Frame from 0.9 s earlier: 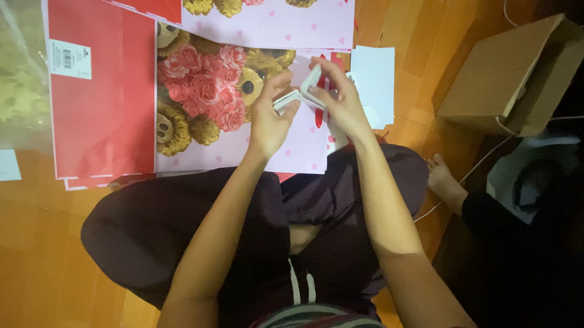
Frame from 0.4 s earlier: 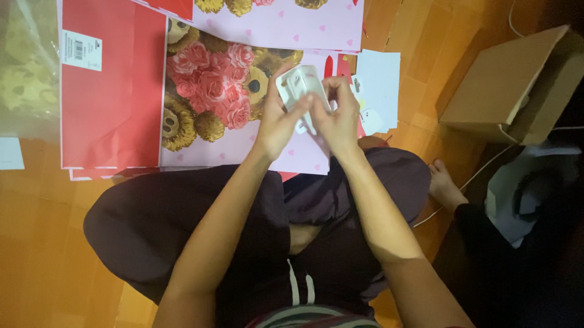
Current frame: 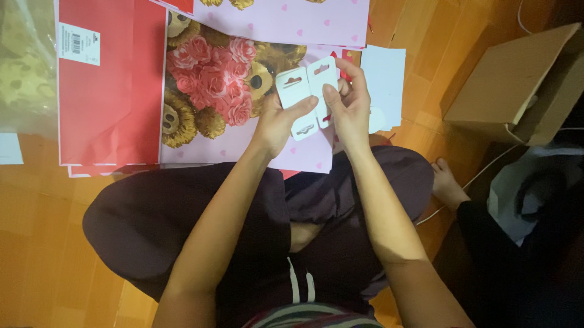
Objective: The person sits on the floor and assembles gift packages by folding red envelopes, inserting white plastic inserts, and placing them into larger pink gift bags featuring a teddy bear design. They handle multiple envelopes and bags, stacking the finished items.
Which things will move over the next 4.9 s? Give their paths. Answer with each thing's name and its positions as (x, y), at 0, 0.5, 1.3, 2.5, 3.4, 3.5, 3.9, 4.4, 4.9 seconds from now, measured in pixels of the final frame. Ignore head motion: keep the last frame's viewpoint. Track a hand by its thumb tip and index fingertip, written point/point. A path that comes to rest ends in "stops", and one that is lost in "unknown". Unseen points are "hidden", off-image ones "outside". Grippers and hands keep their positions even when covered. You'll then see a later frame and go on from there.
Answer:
stack of white hang tabs: (308, 97) (302, 99) (316, 95) (314, 100) (312, 146) (314, 147) (318, 148) (321, 159) (328, 161)
single white folded hang tab: hidden hidden hidden (333, 107) (362, 79) (351, 83) (350, 81) (349, 85) (351, 78)
left hand: (311, 100)/(312, 84) (309, 102)/(308, 85) (312, 106)/(308, 90) (316, 116)/(315, 98) (309, 150)/(304, 137) (310, 148)/(306, 134) (310, 148)/(309, 135) (315, 155)/(321, 146) (313, 153)/(322, 146)
right hand: (325, 86)/(335, 63) (321, 92)/(326, 68) (337, 85)/(333, 90) (337, 103)/(329, 98) (374, 72)/(363, 67) (361, 75)/(350, 72) (362, 75)/(351, 75) (361, 77)/(349, 77) (362, 74)/(352, 69)

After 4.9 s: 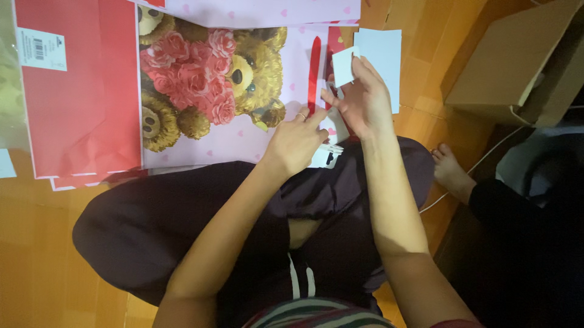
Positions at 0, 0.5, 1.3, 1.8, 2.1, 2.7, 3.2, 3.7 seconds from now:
single white folded hang tab: (346, 67) (364, 58) (327, 81) (325, 84) stops
right hand: (358, 61)/(347, 57) (375, 59)/(366, 63) (330, 81)/(336, 91) (327, 82)/(329, 92) stops

